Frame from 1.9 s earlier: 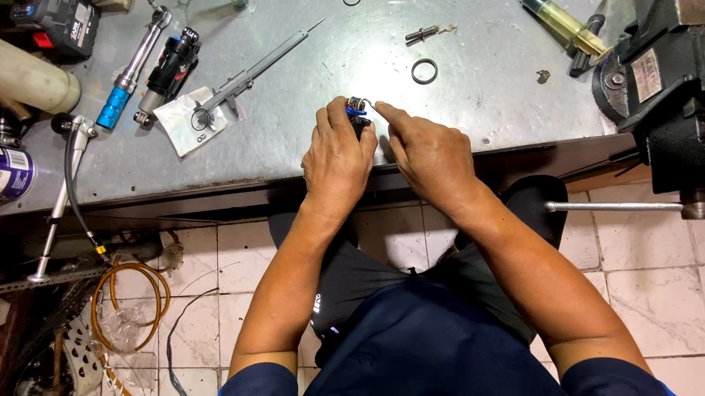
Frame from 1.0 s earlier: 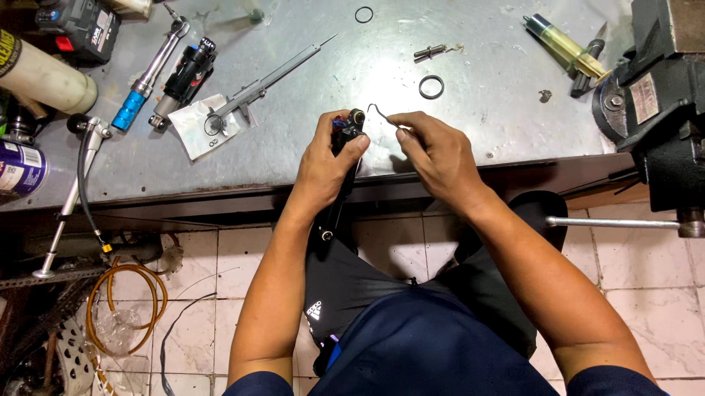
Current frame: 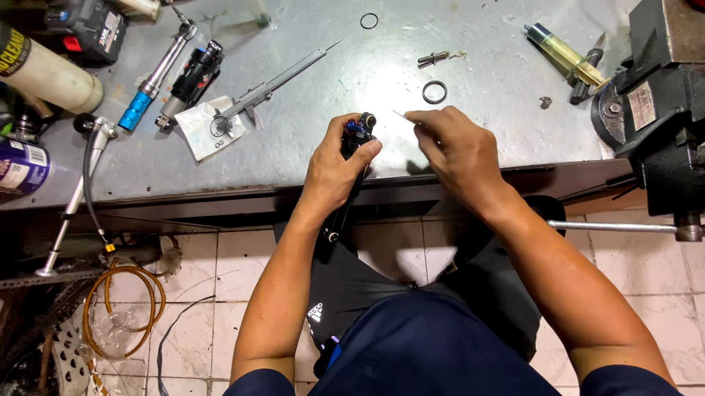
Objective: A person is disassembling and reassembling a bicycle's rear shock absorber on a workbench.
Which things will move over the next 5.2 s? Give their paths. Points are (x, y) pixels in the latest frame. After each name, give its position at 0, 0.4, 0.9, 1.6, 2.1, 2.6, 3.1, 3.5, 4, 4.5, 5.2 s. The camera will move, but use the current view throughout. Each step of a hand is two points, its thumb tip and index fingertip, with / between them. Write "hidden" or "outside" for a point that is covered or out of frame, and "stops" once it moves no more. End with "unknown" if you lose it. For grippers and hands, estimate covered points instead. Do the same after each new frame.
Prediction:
black rear shock absorber with blue lever: (350, 171) (346, 147) (358, 148) (360, 109) (359, 121) (360, 112) (352, 55) (365, 60) (349, 15) outside outside
hook pick with green handle: (408, 119) (463, 101) (478, 106) (456, 96) (454, 99) (467, 100) (406, 26) (423, 7) outside stops
left hand: (378, 139)/(358, 118) (345, 82)/(387, 93) (393, 91)/(404, 103) (384, 117)/(369, 79) (378, 133)/(358, 92) (386, 120)/(360, 84) (314, 1)/(343, 9) outside/(376, 11) outside outside outside
right hand: (420, 127)/(410, 116) (416, 103)/(408, 96) (402, 119)/(399, 97) (420, 101)/(409, 91) (419, 106)/(408, 96) (422, 100)/(406, 94) (427, 56)/(420, 43) (426, 42)/(427, 31) (363, 63)/(373, 39) (390, 22)/outside (401, 11)/outside

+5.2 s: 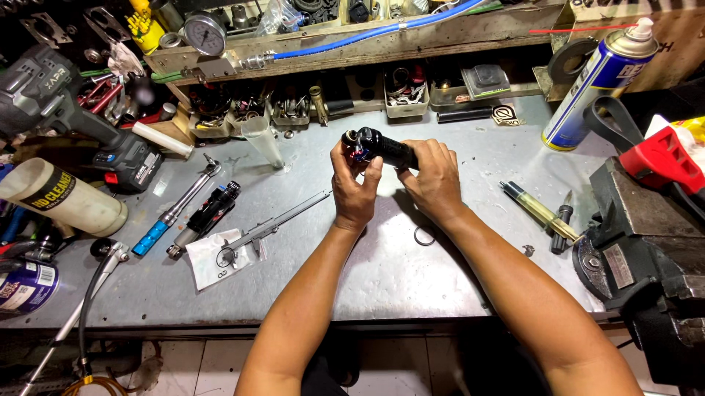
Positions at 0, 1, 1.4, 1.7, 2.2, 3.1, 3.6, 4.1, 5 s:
black rear shock absorber with blue lever: (387, 151) (378, 158) (374, 155) (366, 157) (385, 163) (390, 169) (380, 196) (379, 200) (376, 203)
left hand: (377, 159)/(353, 138) (384, 167)/(356, 131) (381, 164)/(351, 129) (373, 153)/(348, 125) (400, 177)/(391, 136) (399, 181)/(398, 141) (386, 170)/(403, 158) (388, 176)/(403, 159) (396, 190)/(400, 155)
right hand: (398, 166)/(403, 146) (372, 198)/(384, 184) (371, 198)/(385, 184) (369, 197)/(385, 185) (420, 140)/(421, 140) (420, 143)/(421, 141) (410, 151)/(412, 141) (409, 155)/(409, 144) (407, 167)/(411, 159)

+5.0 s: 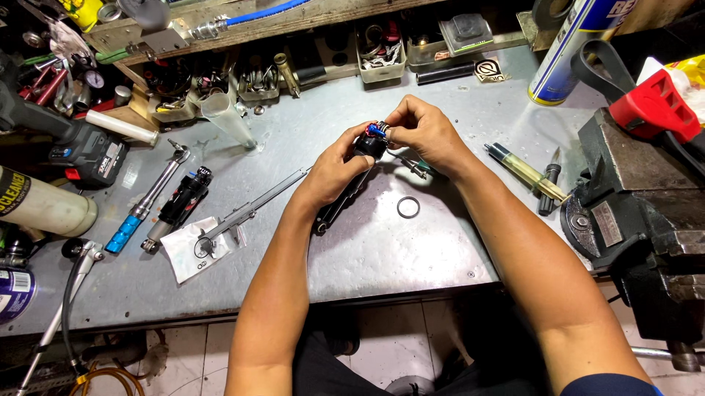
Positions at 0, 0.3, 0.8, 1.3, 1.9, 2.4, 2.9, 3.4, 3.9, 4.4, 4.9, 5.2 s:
hook pick with green handle: (416, 164) (416, 164) (377, 167) (364, 134) (360, 136) (356, 141) (354, 139) (353, 143) (353, 149) (363, 147) (375, 153) (374, 158)
left hand: (372, 161)/(375, 122) (372, 156)/(372, 118) (352, 140)/(366, 128) (352, 140)/(367, 127) (355, 139)/(371, 127) (362, 143)/(376, 129) (364, 144)/(377, 131) (359, 142)/(376, 132) (355, 137)/(378, 132) stops
right hand: (383, 135)/(386, 125) (392, 123)/(386, 117) (397, 155)/(404, 152) (392, 126)/(384, 120) (386, 126)/(380, 124) (387, 122)/(376, 109) (388, 126)/(376, 111) (388, 127)/(376, 110) (390, 126)/(376, 106) (392, 125)/(378, 103) stops

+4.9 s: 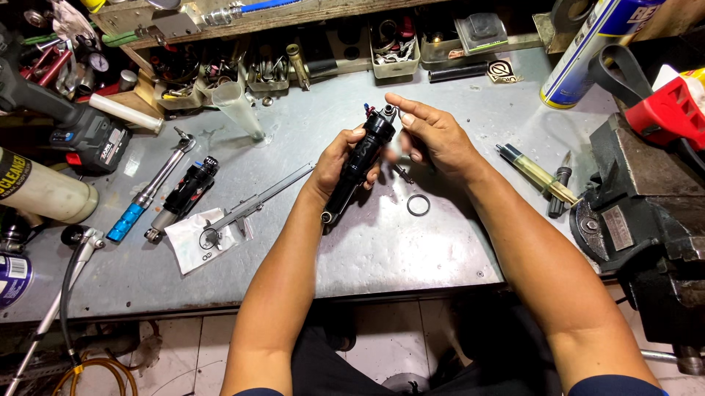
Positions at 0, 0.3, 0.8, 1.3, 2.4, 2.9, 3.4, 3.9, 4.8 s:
hook pick with green handle: (416, 143) (418, 147) (415, 144) (412, 143) (408, 143) (405, 138) (407, 138) (429, 125) (412, 134)
left hand: (362, 132)/(389, 129) (363, 133)/(390, 128) (363, 132)/(390, 128) (364, 132)/(391, 130) (364, 128)/(397, 139) (361, 125)/(393, 141) (365, 127)/(392, 141) (371, 131)/(388, 116) (382, 140)/(379, 108)
right hand: (404, 119)/(390, 95) (404, 117)/(391, 95) (402, 118)/(389, 97) (402, 118)/(389, 97) (401, 117)/(389, 95) (400, 113)/(387, 94) (402, 116)/(389, 94) (425, 97)/(412, 81) (409, 107)/(395, 95)

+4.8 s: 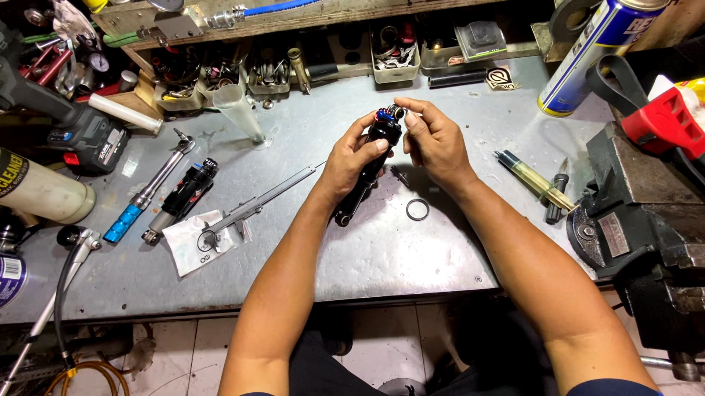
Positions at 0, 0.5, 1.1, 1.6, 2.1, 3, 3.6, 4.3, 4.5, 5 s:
black rear shock absorber with blue lever: (370, 163) (371, 171) (367, 167) (370, 156) (377, 144) (344, 152) (342, 158) stops
hook pick with green handle: (413, 141) (446, 138) (433, 136) (452, 112) (476, 106) (409, 121) (377, 135) (386, 132) (389, 133) (387, 142)
left hand: (383, 147)/(380, 114) (375, 139)/(389, 125) (368, 133)/(391, 129) (385, 140)/(375, 106) (394, 151)/(378, 105) (332, 122)/(346, 118) (322, 115)/(351, 116) (307, 113)/(347, 117) (308, 113)/(345, 121) (305, 114)/(348, 116)
right hand: (411, 115)/(397, 102) (411, 114)/(397, 101) (406, 120)/(393, 100) (409, 114)/(406, 108) (409, 117)/(405, 119) (401, 129)/(397, 125) (394, 137)/(392, 133) (398, 140)/(394, 134) (400, 141)/(397, 135) (404, 146)/(399, 139)

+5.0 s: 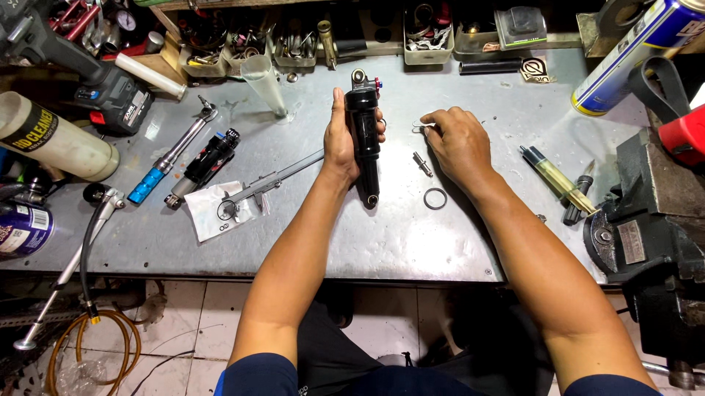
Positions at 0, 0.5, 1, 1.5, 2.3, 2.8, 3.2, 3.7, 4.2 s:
black rear shock absorber with blue lever: (365, 136) (370, 141) (375, 147) (366, 142) (366, 142) (367, 144) (368, 144) (364, 126) (370, 130)
hook pick with green handle: (425, 126) (459, 144) stops
left hand: (334, 89)/(377, 95) (342, 91)/(385, 104) (350, 94)/(386, 105) (333, 93)/(373, 96) (332, 89)/(374, 97) (337, 91)/(375, 97) (337, 88)/(370, 99) (332, 89)/(352, 97) (346, 129)/(325, 110)
right hand: (429, 130)/(425, 122) (407, 127)/(405, 124) (402, 133)/(399, 134) (393, 146)/(392, 147) (382, 165)/(386, 165) (383, 165)/(385, 166) (383, 166)/(384, 165) (377, 169)/(390, 153) (396, 151)/(400, 128)

